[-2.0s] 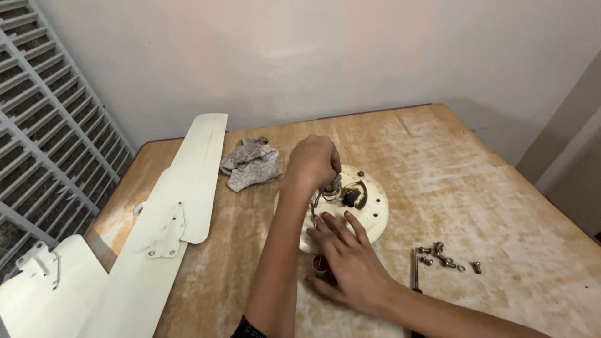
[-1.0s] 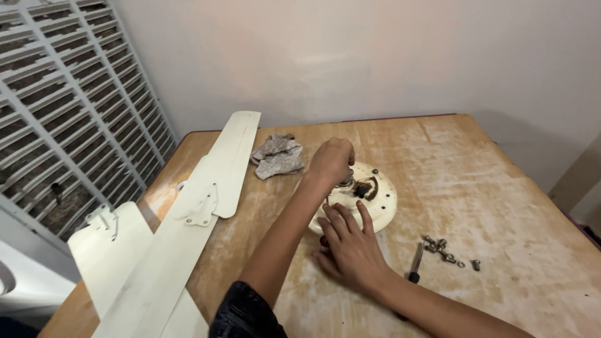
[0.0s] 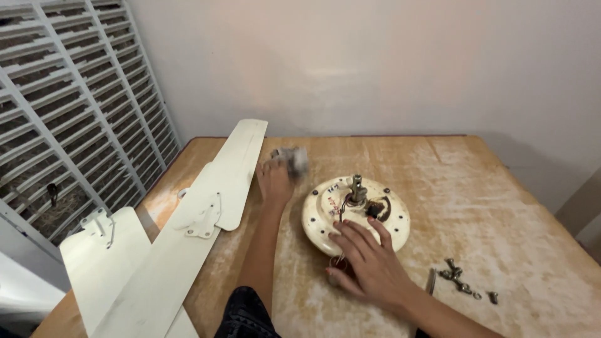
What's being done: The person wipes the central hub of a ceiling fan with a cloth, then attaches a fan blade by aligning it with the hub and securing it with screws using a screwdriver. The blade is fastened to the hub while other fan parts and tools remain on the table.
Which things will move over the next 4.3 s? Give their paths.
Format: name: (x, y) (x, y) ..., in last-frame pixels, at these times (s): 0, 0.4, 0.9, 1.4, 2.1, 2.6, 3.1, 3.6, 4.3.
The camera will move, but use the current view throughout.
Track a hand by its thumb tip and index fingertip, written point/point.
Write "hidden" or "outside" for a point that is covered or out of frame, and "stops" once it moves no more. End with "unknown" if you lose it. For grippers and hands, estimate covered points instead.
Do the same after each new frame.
grey patterned cloth: (291, 161) (350, 131) (423, 188) (456, 189) (392, 196) (397, 219) (433, 205) (456, 194) (449, 187)
round cream fan motor hub: (357, 215) (357, 215) (357, 215) (357, 215) (355, 226) stops
small black plastic piece: (373, 211) (373, 211) (373, 211) (373, 211) (373, 211) (373, 211) (373, 211) (429, 243) (430, 261)
left hand: (288, 179)/(284, 164) (335, 119)/(342, 115) (381, 150)/(390, 131) (431, 228)/(445, 217) (372, 186)/(377, 179) (378, 202)/(397, 183) (386, 253)/(372, 232) (416, 250)/(421, 239) (438, 196)/(443, 165)
right hand: (330, 270)/(334, 234) (372, 235)/(407, 197) (457, 198)/(439, 187) (452, 196)/(486, 160) (389, 214)/(387, 201) (403, 228)/(393, 207) (437, 196)/(443, 176) (466, 186)/(475, 170) (449, 206)/(459, 171)

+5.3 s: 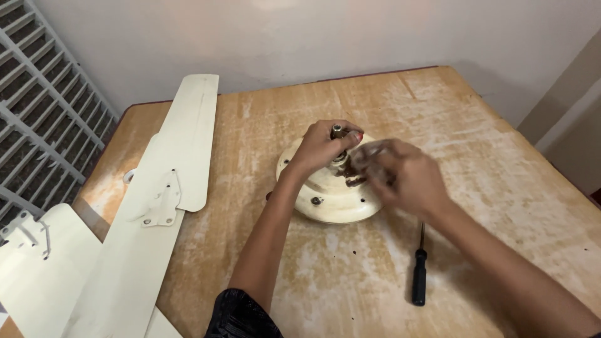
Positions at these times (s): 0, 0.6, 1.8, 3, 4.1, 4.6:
grey patterned cloth: (368, 160) (363, 168) (382, 152) (370, 163) (375, 158) (367, 165)
left hand: (359, 137)/(360, 133) (357, 139)/(357, 135) (356, 137)/(366, 126) (342, 141)/(349, 134) (346, 139)/(351, 135) (349, 141)/(354, 138)
right hand: (366, 175)/(364, 161) (362, 189)/(361, 171) (381, 166)/(375, 156) (372, 184)/(370, 180) (369, 170)/(368, 164) (364, 182)/(362, 176)

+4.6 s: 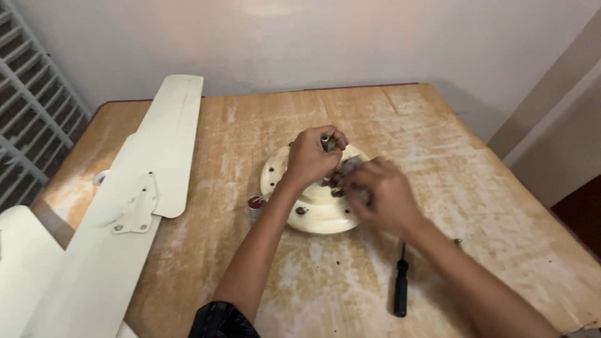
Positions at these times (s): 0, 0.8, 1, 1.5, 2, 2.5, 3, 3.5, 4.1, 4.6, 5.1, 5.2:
grey patterned cloth: (354, 175) (359, 177) (353, 177) (359, 179) (360, 176) (376, 176) (356, 182) (362, 170) (348, 191) (355, 185) (367, 174) (366, 173)
left hand: (336, 150)/(341, 148) (336, 153)/(340, 150) (334, 152)/(340, 149) (335, 151)/(340, 149) (336, 151)/(341, 149) (336, 150)/(340, 146) (335, 155)/(340, 141) (336, 155)/(342, 128) (335, 156)/(342, 132) (335, 157)/(341, 134) (328, 176)/(335, 142) (327, 177)/(330, 140)
right hand: (351, 192)/(350, 185) (354, 189)/(353, 182) (352, 195)/(349, 191) (346, 201)/(345, 194) (354, 189)/(348, 183) (370, 191)/(369, 184) (348, 194)/(346, 188) (350, 176)/(351, 170) (339, 204)/(333, 198) (344, 194)/(343, 190) (355, 185)/(355, 175) (354, 188)/(353, 175)

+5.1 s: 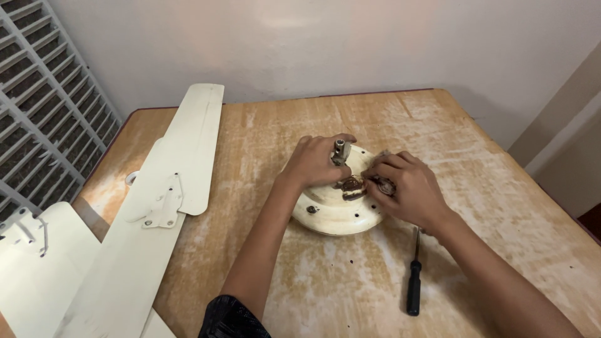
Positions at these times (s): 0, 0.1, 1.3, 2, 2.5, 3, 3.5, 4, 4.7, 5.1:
grey patterned cloth: (383, 175) (382, 174) (365, 164) (358, 193) (368, 184) (377, 182) (378, 178) (378, 178) (377, 181) (372, 183)
left hand: (344, 176)/(352, 144) (343, 176)/(348, 142) (345, 167)/(344, 151) (350, 166)/(339, 149) (345, 168)/(339, 159) stops
right hand: (371, 186)/(371, 176) (370, 188)/(369, 175) (362, 172)/(359, 164) (358, 196)/(347, 192) (368, 187)/(361, 184) (372, 179)/(365, 175) (369, 179)/(369, 177) (372, 177)/(367, 177) (358, 187)/(356, 185) (361, 186)/(356, 183)

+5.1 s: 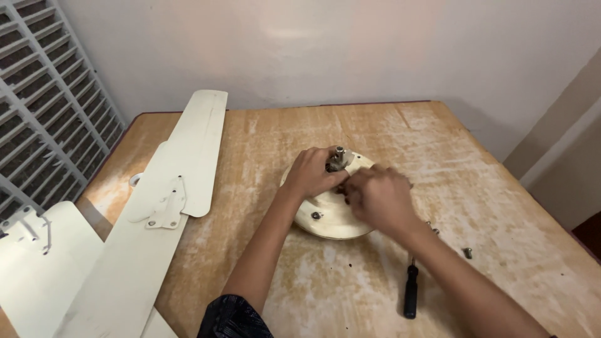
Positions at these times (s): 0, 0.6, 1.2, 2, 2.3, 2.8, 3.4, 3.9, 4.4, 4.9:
grey patterned cloth: (370, 190) (392, 175) (387, 193) (389, 187) (364, 183) (354, 202) (373, 177) (380, 173) (375, 179) (377, 193)
right hand: (359, 193)/(354, 190) (388, 177)/(383, 168) (372, 211)/(368, 201) (372, 198)/(367, 192) (354, 200)/(354, 180) (351, 206)/(343, 198) (365, 185)/(365, 171) (370, 181)/(368, 170) (362, 181)/(363, 171) (367, 199)/(361, 190)

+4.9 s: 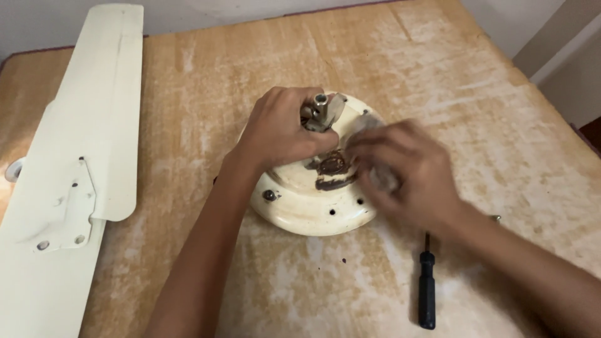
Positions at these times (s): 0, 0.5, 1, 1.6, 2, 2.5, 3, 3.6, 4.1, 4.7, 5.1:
grey patterned cloth: (376, 158) (373, 168) (387, 159) (400, 160) (407, 155) (365, 146) (369, 142) (368, 148) (348, 164) (354, 163) (378, 142)
left hand: (329, 137)/(320, 121) (330, 133)/(326, 116) (327, 134)/(323, 116) (331, 133)/(328, 113) (329, 134)/(326, 115) (331, 130)/(324, 108) (332, 126)/(327, 111) (335, 126)/(325, 112) (330, 129)/(315, 120) (335, 132)/(323, 113) (331, 137)/(317, 107)
right hand: (361, 168)/(352, 154) (351, 188)/(344, 177) (364, 177)/(356, 168) (391, 185)/(368, 163) (395, 173)/(379, 159) (357, 161)/(353, 148) (354, 155)/(354, 138) (358, 154)/(352, 145) (333, 187)/(327, 176) (338, 188)/(334, 175) (367, 148)/(367, 133)

